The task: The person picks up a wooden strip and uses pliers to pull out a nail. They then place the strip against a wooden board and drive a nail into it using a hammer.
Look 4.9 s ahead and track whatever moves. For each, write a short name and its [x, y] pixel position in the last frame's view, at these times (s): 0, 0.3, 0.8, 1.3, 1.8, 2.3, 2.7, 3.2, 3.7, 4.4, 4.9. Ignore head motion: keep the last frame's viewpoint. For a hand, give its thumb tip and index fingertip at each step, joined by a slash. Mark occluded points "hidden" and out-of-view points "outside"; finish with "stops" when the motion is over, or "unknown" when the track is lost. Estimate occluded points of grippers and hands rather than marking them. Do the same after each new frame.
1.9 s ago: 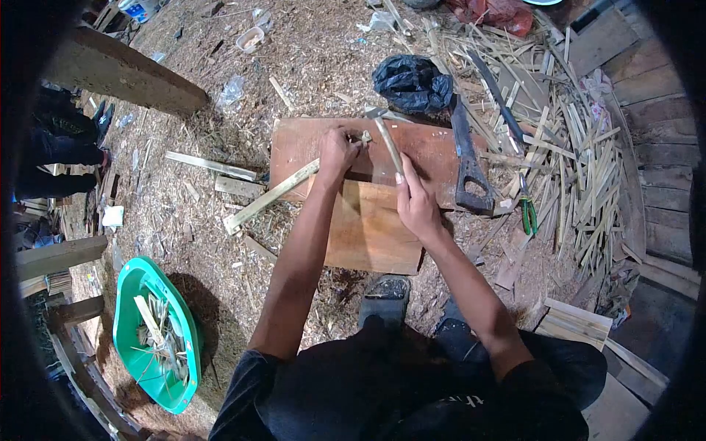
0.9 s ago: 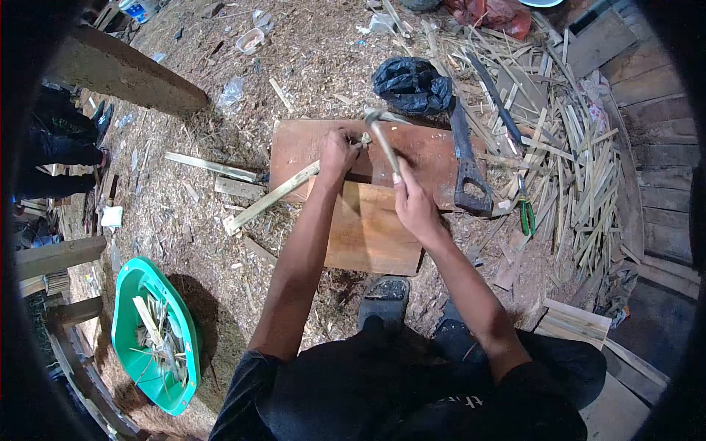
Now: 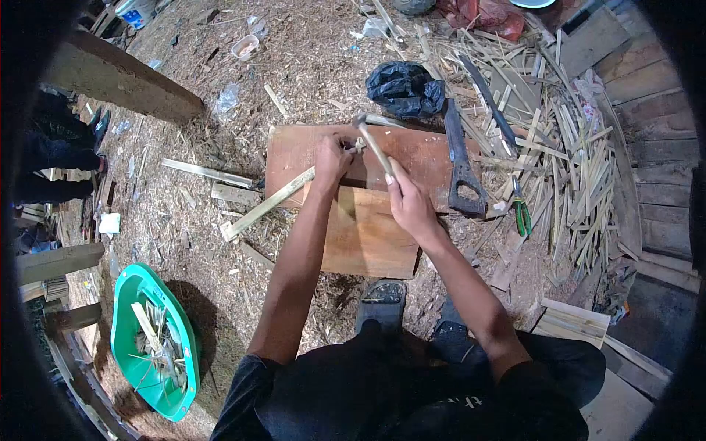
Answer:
pale bamboo strip: [291, 189] [291, 187] [291, 187] [292, 188] [292, 188] [316, 188] [317, 193] [312, 191] [304, 179] stops
wooden-handled hammer: [382, 158] [386, 152] [388, 153] [396, 152] [418, 137] [439, 130] [451, 133] [440, 129] [413, 152] [400, 148] [402, 142]
left hand: [358, 146]/[351, 138] [359, 150]/[351, 142] [358, 150]/[350, 141] [358, 150]/[350, 142] [367, 137]/[360, 128] [388, 149]/[373, 150] [394, 147]/[385, 135] [376, 131]/[374, 129] [363, 140]/[361, 121] [364, 143]/[358, 133] [365, 143]/[359, 132]
right hand: [393, 180]/[394, 159] [396, 174]/[399, 152] [397, 174]/[399, 153] [400, 172]/[403, 159] [399, 146]/[406, 148] [407, 146]/[420, 139] [416, 149]/[431, 140] [412, 143]/[421, 134] [417, 177]/[421, 162] [412, 181]/[414, 154] [412, 174]/[419, 146]

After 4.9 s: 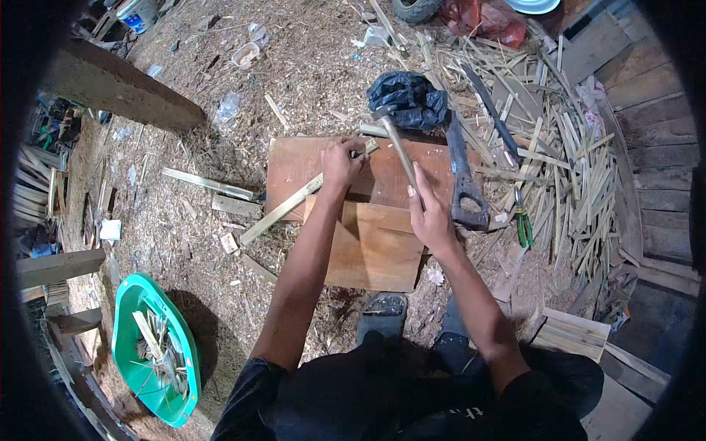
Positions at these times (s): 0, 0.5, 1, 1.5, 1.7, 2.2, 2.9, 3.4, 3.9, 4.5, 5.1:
pale bamboo strip: [307, 191] [307, 190] [298, 198] [282, 224] [341, 161] [337, 160] [257, 252] [267, 143] [305, 159] [250, 175] [289, 151]
wooden-handled hammer: [404, 158] [419, 156] [412, 165] [409, 174] [410, 181] [409, 184] [409, 187] [458, 115] [467, 98] [358, 115] [383, 123]
light orange wooden board: [367, 246] [367, 246] [367, 246] [367, 246] [367, 246] [367, 246] [363, 247] [370, 174] [391, 174] [378, 177] [378, 177]
left hand: [366, 156]/[361, 145] [362, 160]/[360, 144] [353, 134]/[348, 137] [353, 145]/[353, 152] [346, 148]/[353, 161] [346, 159]/[347, 142] [322, 195]/[309, 189] [311, 175]/[292, 139] [335, 178]/[327, 142] [329, 174]/[326, 141] [283, 166]/[295, 157]
right hand: [414, 190]/[421, 162] [419, 186]/[430, 159] [415, 193]/[422, 176] [403, 205]/[419, 198] [395, 219]/[413, 202] [392, 221]/[413, 201] [393, 231]/[408, 203] [429, 191]/[454, 158] [439, 153]/[456, 136] [331, 152]/[350, 154] [353, 151]/[366, 145]

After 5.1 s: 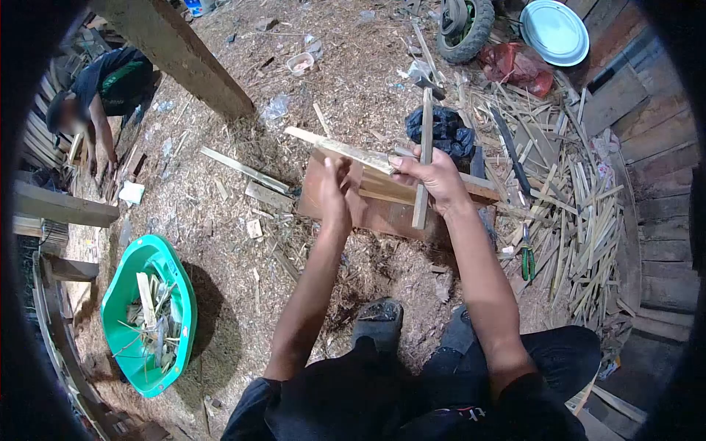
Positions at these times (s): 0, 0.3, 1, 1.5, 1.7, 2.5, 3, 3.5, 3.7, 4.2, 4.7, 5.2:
pale bamboo strip: [343, 150] [339, 129] [355, 93] [379, 106] [381, 106] [378, 105] [381, 98] stops
wooden-handled hammer: [426, 141] [442, 136] [412, 141] [412, 142] [412, 142] [410, 140] [424, 173] [439, 169] [437, 169] [416, 182] stops
light orange wooden board: [408, 187] [416, 186] [412, 189] [416, 190] [417, 190] [418, 190] stops
left hand: [334, 162]/[343, 158] [354, 145]/[366, 142] [361, 126]/[374, 126] [377, 125]/[389, 131] [378, 124]/[392, 126] [377, 124]/[389, 127] [380, 126]/[391, 128] [381, 128]/[390, 132] [379, 127]/[390, 129] [377, 126]/[388, 128] [376, 126]/[388, 132] [376, 126]/[386, 134]
right hand: [398, 158]/[409, 157] [410, 165]/[424, 161] [402, 185]/[431, 169] [402, 184]/[428, 169] [402, 185]/[428, 169] [405, 182]/[427, 168] [440, 205]/[441, 193] [454, 211]/[455, 196] [452, 207]/[453, 194] [435, 213]/[441, 206] [440, 210]/[441, 205] [443, 211]/[445, 210]

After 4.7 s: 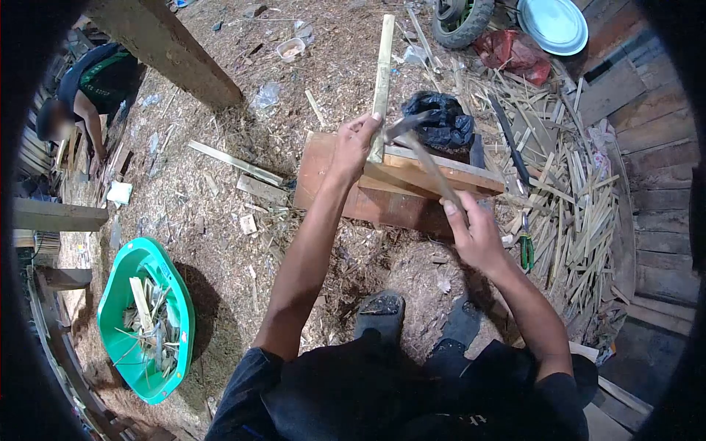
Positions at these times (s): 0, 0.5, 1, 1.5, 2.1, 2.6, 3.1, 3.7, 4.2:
wooden-handled hammer: [431, 169] [429, 173] [425, 177] [427, 182] [442, 171] [440, 169] [431, 174] [456, 175] [471, 165]
right hand: [450, 205]/[449, 199] [453, 207]/[453, 204] [449, 212]/[452, 215] [452, 209]/[458, 216] [458, 208]/[464, 211] [453, 208]/[457, 209] [449, 216]/[451, 214] [452, 217]/[459, 219] [458, 214]/[463, 215]

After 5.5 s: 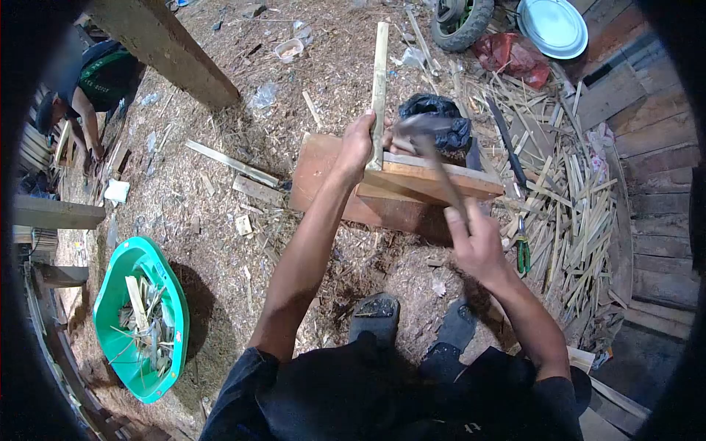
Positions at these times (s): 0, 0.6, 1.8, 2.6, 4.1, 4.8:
pale bamboo strip: [378, 94] [379, 94] [383, 88] [378, 90] [419, 105] [420, 106]
wooden-handled hammer: [441, 176] [459, 176] [460, 135] [435, 194] [457, 238] [476, 228]
light orange wooden board: [425, 184] [424, 185] [437, 188] [441, 188] [470, 205] [473, 206]
left hand: [369, 110]/[388, 122] [370, 113]/[390, 126] [381, 192]/[377, 163] [384, 182]/[371, 155] [415, 195]/[410, 164] [417, 199]/[410, 169]
right hand: [452, 213]/[457, 213] [456, 215]/[461, 215] [464, 169]/[467, 169] [434, 237]/[429, 234] [464, 285]/[452, 279] [467, 285]/[453, 280]

